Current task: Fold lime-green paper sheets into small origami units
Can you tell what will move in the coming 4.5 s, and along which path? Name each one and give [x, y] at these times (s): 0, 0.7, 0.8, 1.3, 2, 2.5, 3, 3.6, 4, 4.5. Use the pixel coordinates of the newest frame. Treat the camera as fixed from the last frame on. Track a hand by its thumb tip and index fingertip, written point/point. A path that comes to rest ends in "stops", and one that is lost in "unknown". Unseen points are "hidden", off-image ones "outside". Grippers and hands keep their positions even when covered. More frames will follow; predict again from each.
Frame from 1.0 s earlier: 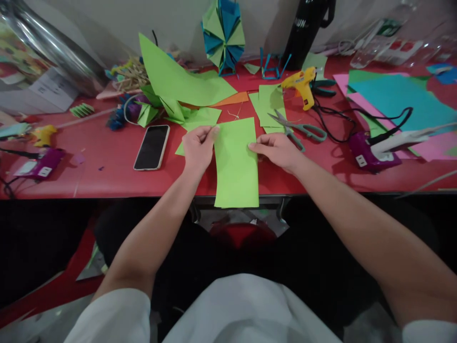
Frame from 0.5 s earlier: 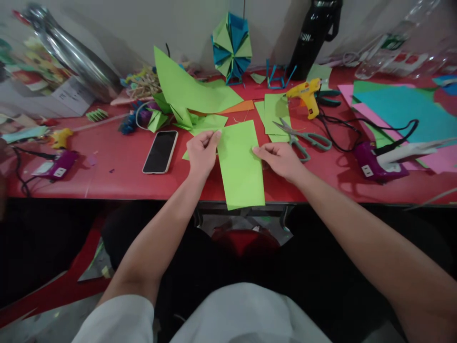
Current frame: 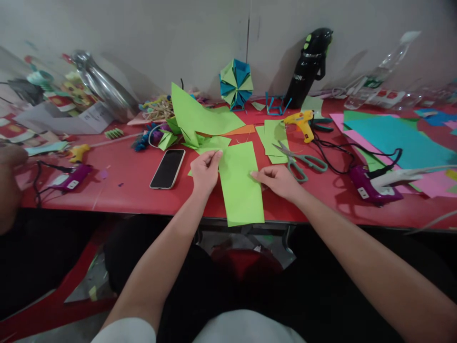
folded lime-green paper sheet: [241, 183] [241, 185] [244, 180] [243, 181] [228, 165] [231, 162] [259, 176] [273, 210] [255, 198] [245, 182]
left hand: [222, 152]/[222, 157] [220, 152]/[221, 154] [219, 151]/[220, 154] [217, 150]/[218, 153] [200, 142]/[202, 145] [202, 141]/[205, 144] [227, 154]/[227, 159] [253, 189]/[254, 190] [235, 177]/[233, 176] [221, 170]/[219, 168]
right hand: [251, 174]/[261, 185] [251, 175]/[264, 184] [253, 169]/[268, 181] [252, 172]/[269, 183] [254, 176]/[265, 186] [260, 187]/[270, 195] unknown

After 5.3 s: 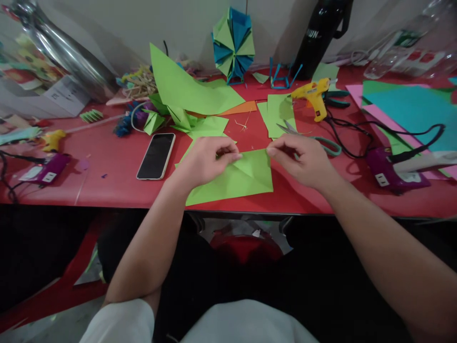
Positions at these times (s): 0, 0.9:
folded lime-green paper sheet: [230, 177] [244, 177]
left hand: [241, 154]/[237, 159] [251, 158]/[247, 151]
right hand: [269, 152]/[267, 156] [267, 146]/[274, 162]

